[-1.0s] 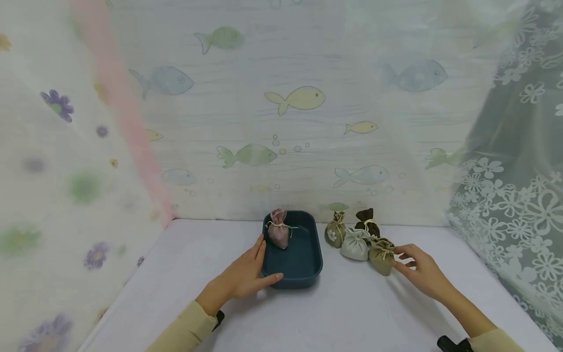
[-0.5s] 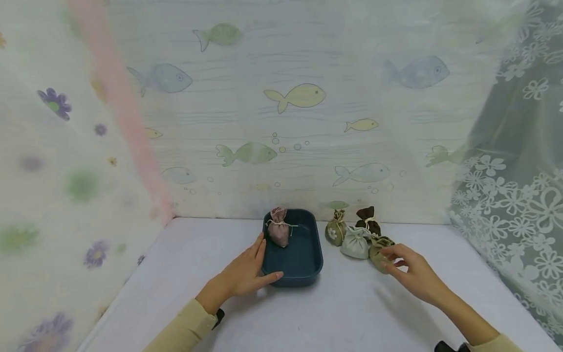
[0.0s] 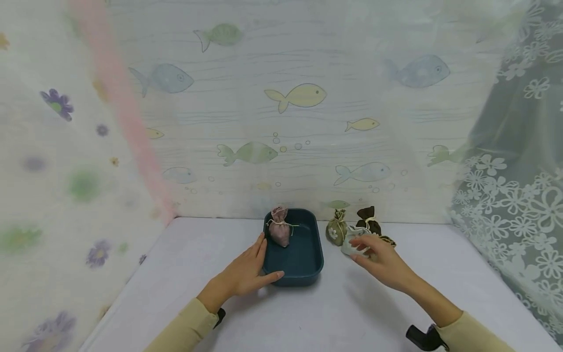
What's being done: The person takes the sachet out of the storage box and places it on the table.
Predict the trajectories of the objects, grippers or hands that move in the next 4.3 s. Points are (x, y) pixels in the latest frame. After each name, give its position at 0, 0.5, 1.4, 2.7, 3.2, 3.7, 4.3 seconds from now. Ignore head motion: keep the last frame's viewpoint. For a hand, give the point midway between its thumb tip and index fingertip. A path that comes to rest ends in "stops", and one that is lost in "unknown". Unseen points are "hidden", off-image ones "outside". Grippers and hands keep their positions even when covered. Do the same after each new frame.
pink drawstring sachet: (280, 229) (280, 229) (280, 229) (278, 231) (278, 233) (288, 223) (333, 241)
right hand: (347, 250) (319, 246) (292, 221) (279, 228) (279, 229) (288, 217) (334, 233)

